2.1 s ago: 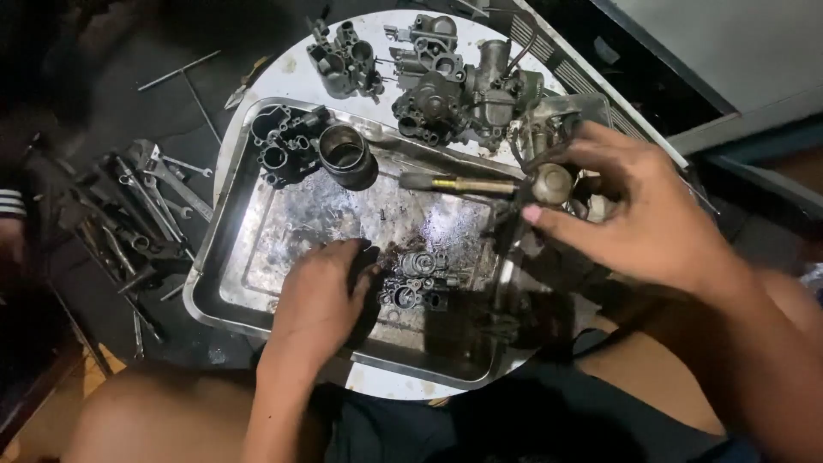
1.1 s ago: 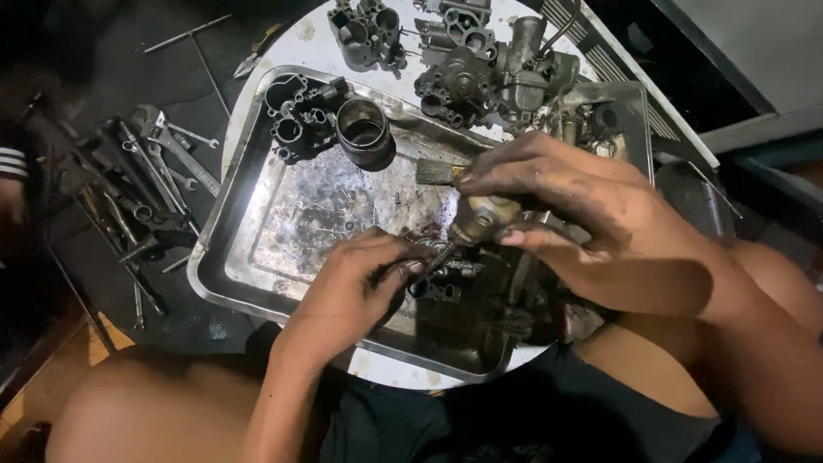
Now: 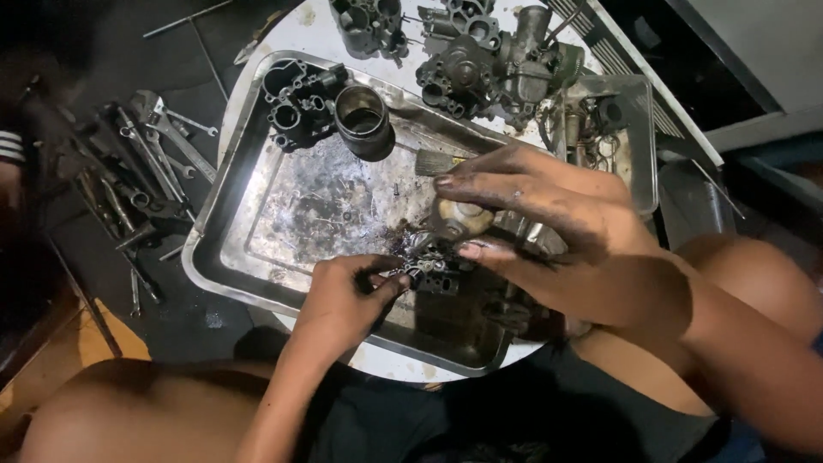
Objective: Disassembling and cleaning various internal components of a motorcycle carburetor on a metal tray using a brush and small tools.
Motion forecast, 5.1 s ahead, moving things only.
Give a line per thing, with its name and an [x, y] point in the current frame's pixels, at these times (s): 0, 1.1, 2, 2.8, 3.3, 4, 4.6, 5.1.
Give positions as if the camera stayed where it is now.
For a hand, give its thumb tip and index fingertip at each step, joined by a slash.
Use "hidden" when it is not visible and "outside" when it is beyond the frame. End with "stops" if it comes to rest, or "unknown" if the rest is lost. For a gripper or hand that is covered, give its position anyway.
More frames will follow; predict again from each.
screwdriver with round yellowish handle: [454, 220] [448, 234] [458, 252] [452, 247] [445, 245] [452, 261] [444, 252] [460, 268]
left hand: [406, 281]/[401, 272] [403, 281]/[400, 253] [397, 283]/[397, 256] [401, 285]/[398, 261] [402, 283]/[397, 261] [388, 287]/[395, 263] [401, 283]/[394, 263] [394, 287]/[397, 264]
right hand: [477, 255]/[454, 191] [462, 264]/[442, 207] [456, 325]/[457, 274] [444, 310]/[434, 253] [459, 286]/[442, 242] [440, 323]/[431, 272] [457, 313]/[430, 246] [447, 330]/[439, 274]

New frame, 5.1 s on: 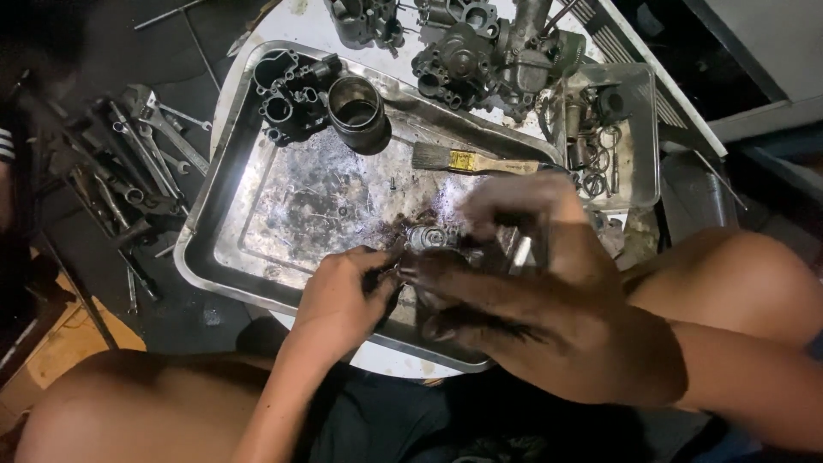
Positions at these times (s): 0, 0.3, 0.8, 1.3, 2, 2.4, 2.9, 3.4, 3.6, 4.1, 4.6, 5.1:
screwdriver with round yellowish handle: [457, 264] [439, 248] [458, 251] [455, 245] [451, 251] [463, 242] [457, 259] [444, 250] [439, 251] [451, 236] [478, 230] [446, 261]
right hand: [443, 328]/[435, 270] [451, 308]/[422, 260] [432, 326]/[425, 268] [442, 300]/[447, 255] [440, 301]/[426, 252] [460, 289]/[530, 197] [443, 302]/[449, 244] [433, 302]/[434, 269] [454, 286]/[427, 240] [445, 303]/[425, 242] [440, 287]/[431, 243] [425, 318]/[433, 244]

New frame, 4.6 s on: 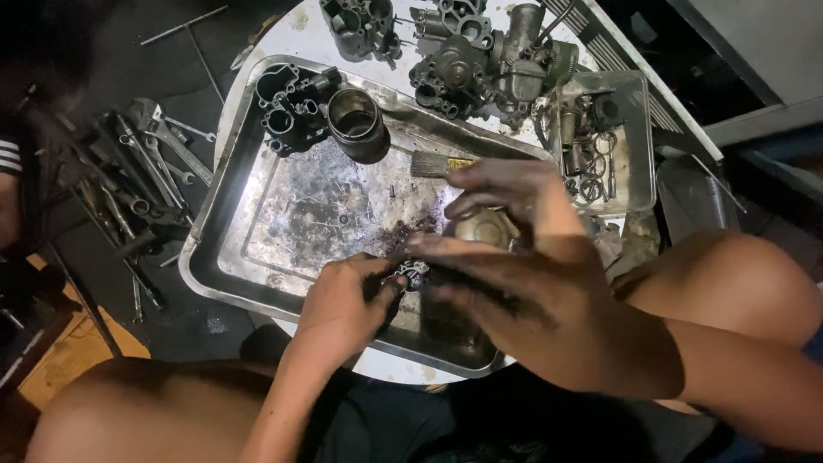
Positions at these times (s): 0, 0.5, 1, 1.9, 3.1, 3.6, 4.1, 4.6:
screwdriver with round yellowish handle: [473, 237] [442, 267] [460, 256] [455, 256] [457, 253] [447, 243] [441, 255] [471, 264]
left hand: [398, 285]/[393, 264] [396, 287]/[391, 266] [385, 276]/[394, 244] [395, 268]/[406, 244] [387, 265]/[400, 258] [386, 265]/[398, 257] stops
right hand: [437, 292]/[427, 249] [423, 322]/[428, 250] [452, 292]/[519, 239] [447, 299]/[437, 219] [446, 301]/[459, 253] [449, 290]/[442, 259] [436, 334]/[427, 259] [423, 326]/[422, 243]

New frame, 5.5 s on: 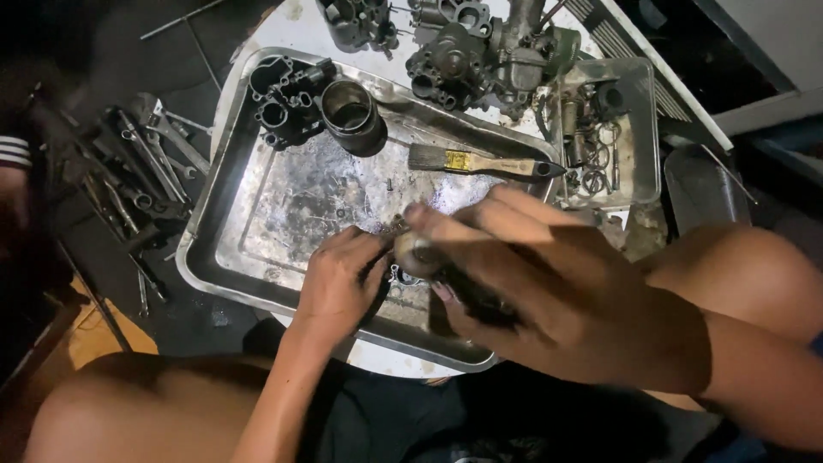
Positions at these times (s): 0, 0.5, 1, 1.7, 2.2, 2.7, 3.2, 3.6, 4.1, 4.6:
screwdriver with round yellowish handle: [420, 252] [458, 240] [436, 245] [450, 241] [443, 239] [449, 243] [437, 243] [447, 256] [456, 265] [447, 246]
left hand: [379, 257]/[390, 253] [380, 256]/[395, 246] [385, 256]/[398, 245] [384, 257]/[398, 243] [385, 255]/[394, 246] [381, 257]/[392, 246] [378, 258]/[393, 249] [380, 257]/[396, 245] [381, 254]/[394, 245] [402, 276]/[398, 247]
right hand: [435, 299]/[417, 234] [430, 314]/[435, 234] [447, 298]/[424, 218] [454, 284]/[448, 216] [443, 293]/[426, 239] [446, 307]/[428, 249] [435, 291]/[418, 256] [430, 296]/[430, 258] [438, 303]/[443, 240] [453, 306]/[407, 222]

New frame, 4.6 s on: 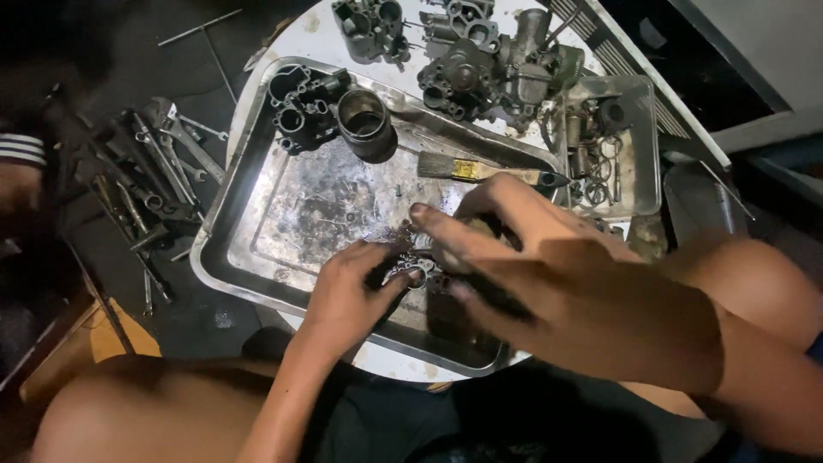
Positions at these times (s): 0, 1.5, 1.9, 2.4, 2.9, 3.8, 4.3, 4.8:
right hand: [465, 305]/[424, 223] [430, 257]/[434, 204] [446, 273]/[484, 229] [467, 269]/[446, 200] [422, 284]/[468, 239] [455, 299]/[414, 214] [464, 266]/[448, 196] [447, 287]/[459, 216]

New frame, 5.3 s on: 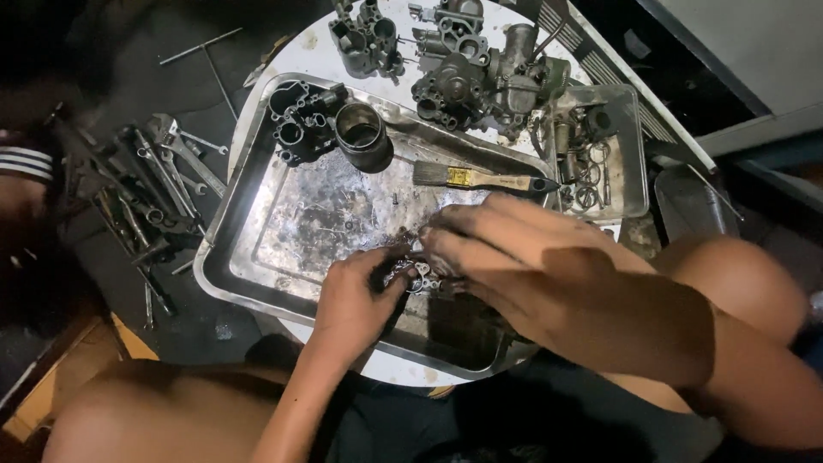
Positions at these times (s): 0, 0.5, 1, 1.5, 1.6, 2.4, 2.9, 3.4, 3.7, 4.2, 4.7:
screwdriver with round yellowish handle: [445, 253] [441, 250] [443, 256] [451, 228] [457, 237] [482, 240] [546, 168] [504, 228] [507, 235] stops
left hand: [408, 277]/[409, 248] [403, 279]/[404, 249] [406, 278]/[406, 259] [404, 280]/[402, 259] [409, 278]/[401, 256] [408, 282]/[402, 241] [379, 251]/[372, 219] [430, 250]/[417, 223] [451, 258]/[455, 227] [578, 203]/[584, 191] [594, 185]/[606, 185]
right hand: [462, 291]/[425, 238] [438, 287]/[428, 227] [468, 286]/[426, 226] [445, 277]/[442, 176] [474, 274]/[441, 195] [453, 263]/[481, 229] [553, 188]/[550, 158] [530, 251]/[506, 228] [544, 282]/[519, 239] [669, 191]/[645, 169] [666, 194]/[649, 176]

